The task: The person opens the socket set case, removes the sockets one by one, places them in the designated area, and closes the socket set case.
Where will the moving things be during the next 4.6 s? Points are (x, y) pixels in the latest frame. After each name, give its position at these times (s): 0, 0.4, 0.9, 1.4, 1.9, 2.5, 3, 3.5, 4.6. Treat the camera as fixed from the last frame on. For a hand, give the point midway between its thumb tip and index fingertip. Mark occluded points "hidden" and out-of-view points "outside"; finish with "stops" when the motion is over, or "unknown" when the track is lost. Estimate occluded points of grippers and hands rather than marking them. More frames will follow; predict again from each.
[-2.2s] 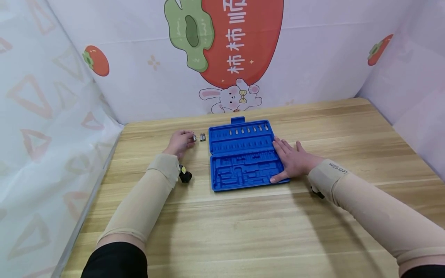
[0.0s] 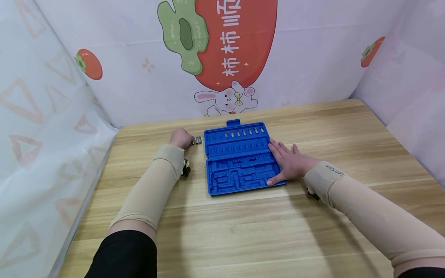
small silver bit socket: (226, 135) (226, 135) (226, 135) (226, 135) (226, 135) (227, 136) (222, 129) (201, 133) (188, 142)
left hand: (190, 142) (191, 142) (196, 126) (223, 129) (225, 131) (227, 133) (220, 124) (198, 128) (187, 137)

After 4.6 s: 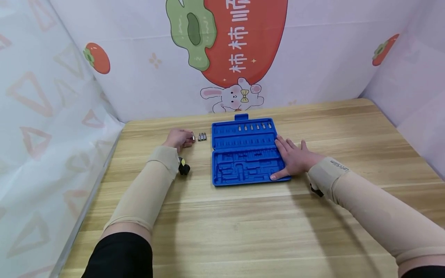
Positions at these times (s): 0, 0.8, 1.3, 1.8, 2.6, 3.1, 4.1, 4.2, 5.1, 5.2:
left hand: (192, 134) (194, 137) (194, 138) (192, 135) (230, 123) (242, 122) (242, 125) (242, 126) (239, 121) (233, 120)

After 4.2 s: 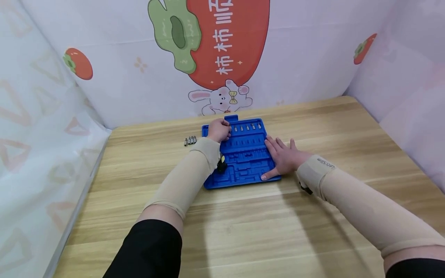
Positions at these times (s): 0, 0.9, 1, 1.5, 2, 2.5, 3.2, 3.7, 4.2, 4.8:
small silver bit socket: (230, 129) (228, 125) (223, 125) (195, 129) (180, 135) (179, 141) (182, 143) stops
left hand: (231, 127) (227, 123) (221, 121) (193, 125) (178, 130) (179, 136) (182, 140) (182, 142) (178, 141) (228, 122)

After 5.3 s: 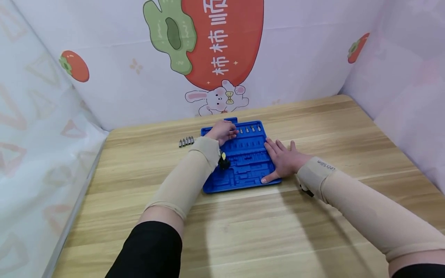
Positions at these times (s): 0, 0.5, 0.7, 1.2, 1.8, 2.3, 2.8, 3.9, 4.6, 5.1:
small silver bit socket: (236, 131) (236, 131) (235, 131) (220, 123) (183, 126) (165, 133) (166, 142) (174, 144) stops
left hand: (234, 124) (237, 127) (236, 128) (219, 119) (181, 120) (164, 127) (166, 138) (175, 142) (173, 139) (205, 117)

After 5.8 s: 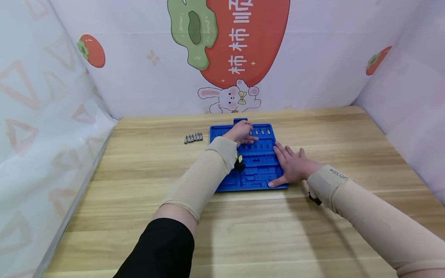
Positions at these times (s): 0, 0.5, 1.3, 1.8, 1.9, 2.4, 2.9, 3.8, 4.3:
small silver bit socket: (251, 132) (252, 132) (252, 128) (230, 125) (226, 125) (213, 128) (194, 129) (176, 139) (179, 140)
left hand: (252, 125) (255, 127) (252, 124) (228, 118) (225, 118) (211, 122) (194, 123) (175, 134) (179, 135)

